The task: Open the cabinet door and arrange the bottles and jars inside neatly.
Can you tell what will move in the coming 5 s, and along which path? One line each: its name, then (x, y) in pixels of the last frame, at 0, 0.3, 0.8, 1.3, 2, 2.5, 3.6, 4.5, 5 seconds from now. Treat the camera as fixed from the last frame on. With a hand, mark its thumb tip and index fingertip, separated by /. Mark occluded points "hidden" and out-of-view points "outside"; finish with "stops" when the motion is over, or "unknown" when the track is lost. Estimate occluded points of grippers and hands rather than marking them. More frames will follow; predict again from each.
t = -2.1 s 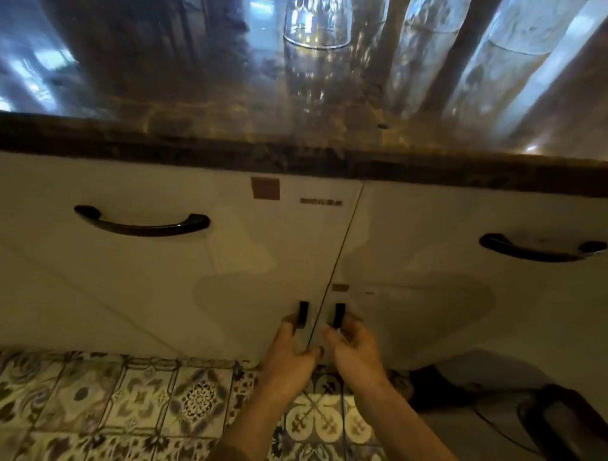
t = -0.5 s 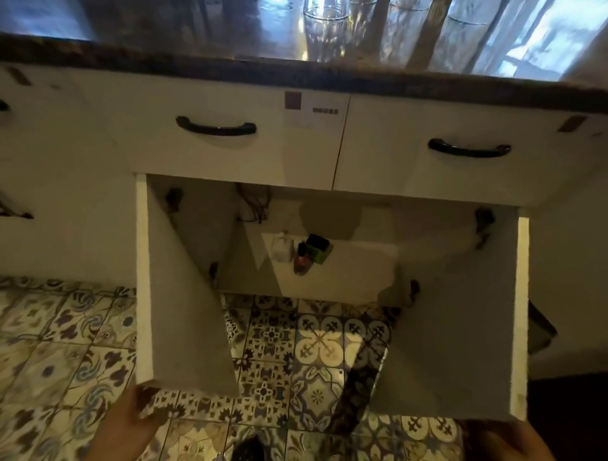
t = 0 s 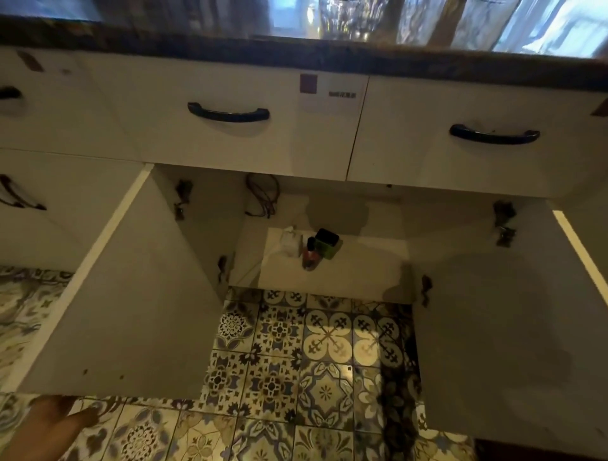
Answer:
white pump bottle: (291, 242) (291, 242) (291, 242) (291, 242) (294, 241) (266, 234) (247, 238) (249, 233) (249, 233)
red bottle with black pump: (310, 257) (310, 257) (310, 257) (310, 257) (309, 256) (309, 256) (299, 255) (243, 247) (243, 246)

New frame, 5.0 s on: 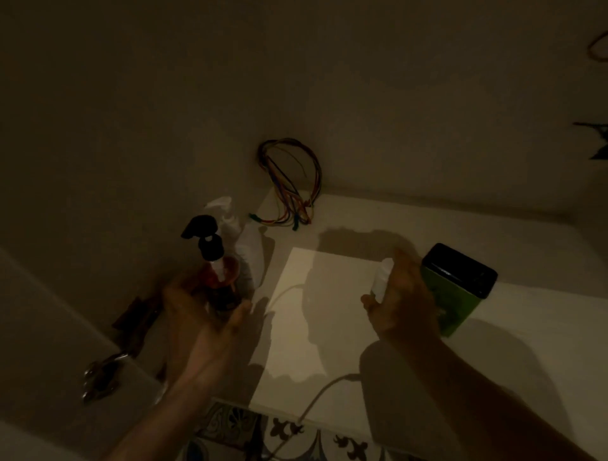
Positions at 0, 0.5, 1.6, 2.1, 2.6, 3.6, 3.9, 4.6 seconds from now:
small white bottle: (384, 280) (381, 284) (217, 335) (209, 322) stops
green tin with black lid: (454, 288) (454, 288) (454, 288) (454, 288) (440, 284) (324, 241) (295, 235) (262, 219)
left hand: (250, 312)/(219, 279) (295, 336)/(272, 301) (249, 341)/(215, 328) (237, 328)/(191, 312) (302, 399)/(280, 347) (345, 354)/(327, 296) (336, 374)/(320, 342) (332, 377)/(318, 331)
right hand: (361, 300)/(396, 252) (372, 294)/(380, 266) (297, 346)/(315, 314) (314, 347)/(328, 317) (431, 287)/(454, 258) (318, 243)/(332, 202) (288, 232)/(303, 199) (259, 218)/(261, 193)

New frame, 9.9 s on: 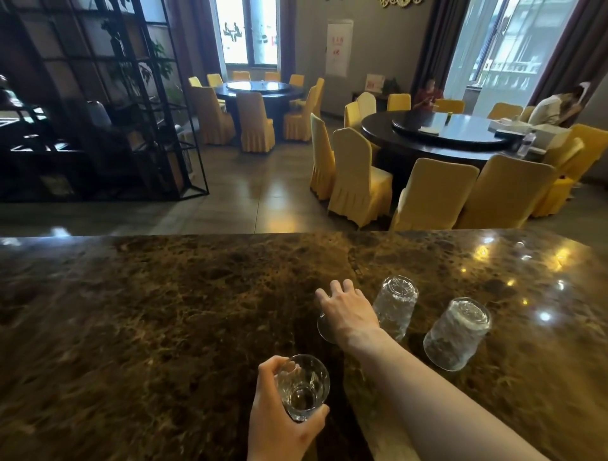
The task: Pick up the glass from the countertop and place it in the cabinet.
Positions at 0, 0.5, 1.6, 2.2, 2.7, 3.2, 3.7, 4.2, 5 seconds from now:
short clear glass: (302, 387) (300, 382) (331, 383) stops
short clear glass: (330, 321) (349, 330) (372, 374) stops
tall textured glass: (393, 307) (393, 307) (393, 307) (399, 315) (399, 279) (430, 329) (412, 348) (406, 345) (407, 347)
tall textured glass: (457, 334) (457, 334) (457, 334) (453, 336) (449, 336) (468, 331) (487, 312) (480, 322) (472, 349)
left hand: (335, 418)/(290, 361) (333, 415)/(291, 359) (369, 325)/(343, 288) (402, 319)/(416, 279) (421, 287)/(379, 283) (471, 367)/(423, 311) (451, 380)/(408, 335) (439, 374)/(401, 332) (439, 378)/(400, 332)
right hand: (334, 321)/(321, 290) (333, 352)/(353, 306) (384, 389)/(388, 332) (452, 335)/(450, 277) (453, 335)/(447, 288) (465, 340)/(491, 303) (525, 320)/(489, 318) (488, 343)/(467, 310) (452, 380)/(471, 330)

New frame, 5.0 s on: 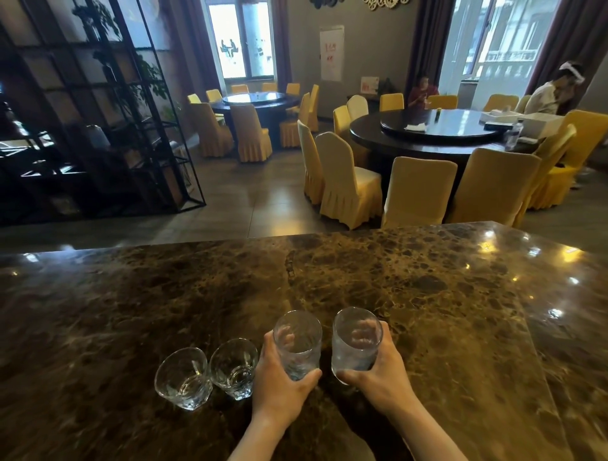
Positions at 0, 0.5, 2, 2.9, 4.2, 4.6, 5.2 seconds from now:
short clear glass: (184, 378) (184, 378) (177, 382) outside outside outside hidden
short clear glass: (236, 369) (236, 369) (224, 373) outside outside outside hidden
left hand: (324, 374)/(290, 330) (326, 375)/(286, 329) (207, 404)/(178, 361) outside outside outside unknown
right hand: (331, 376)/(352, 326) (330, 383)/(356, 328) (208, 394)/(245, 348) outside outside outside unknown

